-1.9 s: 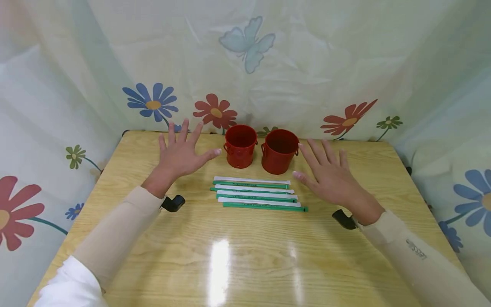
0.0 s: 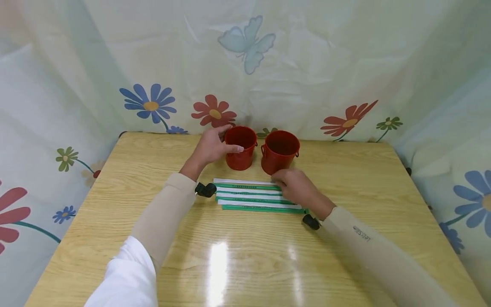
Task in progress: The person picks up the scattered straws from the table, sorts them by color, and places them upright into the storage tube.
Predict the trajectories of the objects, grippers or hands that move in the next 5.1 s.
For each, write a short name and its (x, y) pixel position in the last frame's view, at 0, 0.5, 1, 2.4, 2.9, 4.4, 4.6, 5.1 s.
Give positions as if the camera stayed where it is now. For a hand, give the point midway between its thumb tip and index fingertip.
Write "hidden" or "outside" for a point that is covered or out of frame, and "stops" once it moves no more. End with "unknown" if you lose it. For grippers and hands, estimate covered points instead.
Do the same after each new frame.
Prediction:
white wrapped straw: (251, 182) (251, 183) (252, 185) (264, 110) (258, 91) (237, 107) stops
right hand: (284, 183) (285, 188) (285, 190) (272, 144) (263, 127) (247, 133) stops

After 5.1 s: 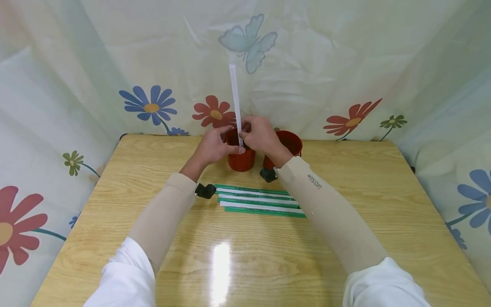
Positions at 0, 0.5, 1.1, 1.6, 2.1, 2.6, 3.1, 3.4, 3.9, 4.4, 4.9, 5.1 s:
white wrapped straw: (236, 106) (234, 124) stops
white wrapped straw: (256, 194) (256, 194) (256, 194) (256, 194) (255, 193) (257, 189) (267, 148) (261, 126) (256, 101) (250, 102) (244, 106) (243, 107)
right hand: (249, 132) (252, 134) (266, 164) (280, 193) (283, 197) (290, 196) (284, 170) (274, 151) (264, 129) (257, 126) (253, 131) (254, 132)

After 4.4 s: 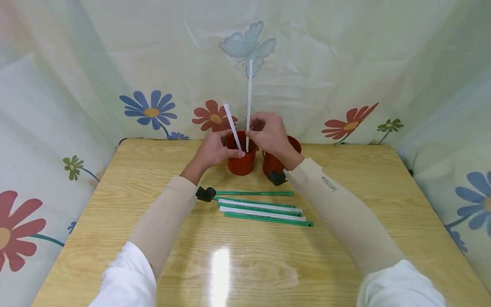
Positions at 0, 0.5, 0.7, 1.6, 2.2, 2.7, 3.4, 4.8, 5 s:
white wrapped straw: (249, 106) (243, 110) (243, 110) (241, 124) stops
white wrapped straw: (260, 206) (260, 206) (260, 206) (260, 206) (260, 206) (260, 206) (258, 204) (258, 196) (258, 186)
right hand: (257, 130) (253, 134) (253, 135) (255, 137) (262, 157) (282, 199) (287, 212) (288, 204) (288, 200)

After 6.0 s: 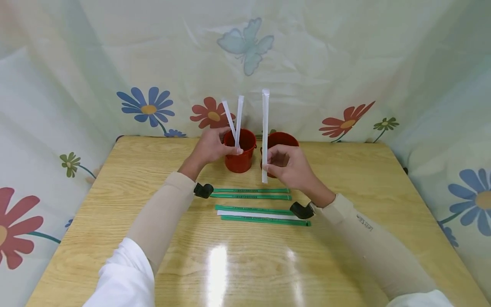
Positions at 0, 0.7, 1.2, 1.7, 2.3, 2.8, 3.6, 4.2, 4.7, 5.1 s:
white wrapped straw: (265, 136) (260, 103) (251, 101) (253, 105) (257, 128) stops
white wrapped straw: (260, 216) (260, 216) (260, 216) (260, 216) (260, 216) (260, 216) (255, 212) (254, 213) (257, 190) (265, 170)
right hand: (275, 164) (265, 136) (255, 130) (254, 131) (260, 139) (263, 180) (279, 218) (277, 215) (285, 200) (280, 184)

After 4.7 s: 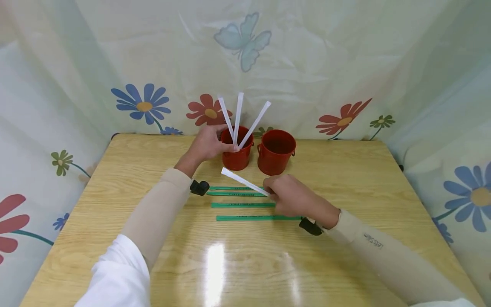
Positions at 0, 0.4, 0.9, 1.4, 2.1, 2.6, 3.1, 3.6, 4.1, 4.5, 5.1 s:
white wrapped straw: (255, 188) (262, 166) (260, 123) (256, 88) (250, 110) (252, 122) stops
left hand: (246, 138) (247, 138) (246, 139) (247, 139) (248, 139) (247, 138) (245, 135) (248, 135) (273, 139) (287, 139) (292, 140)
right hand: (282, 198) (278, 181) (269, 144) (262, 112) (257, 130) (264, 128) (288, 128) (301, 141) (316, 149) (310, 183) (292, 220)

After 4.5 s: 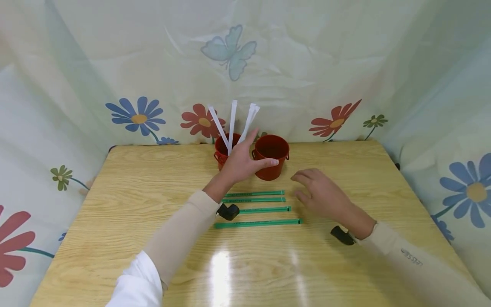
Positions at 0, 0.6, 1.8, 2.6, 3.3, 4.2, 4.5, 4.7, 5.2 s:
green wrapped straw: (257, 223) (256, 228) (295, 184) (292, 103) (272, 116) (267, 128) stops
right hand: (304, 186) (288, 223) (314, 197) (295, 128) (282, 138) (289, 150) (279, 185) (272, 206) (275, 218)

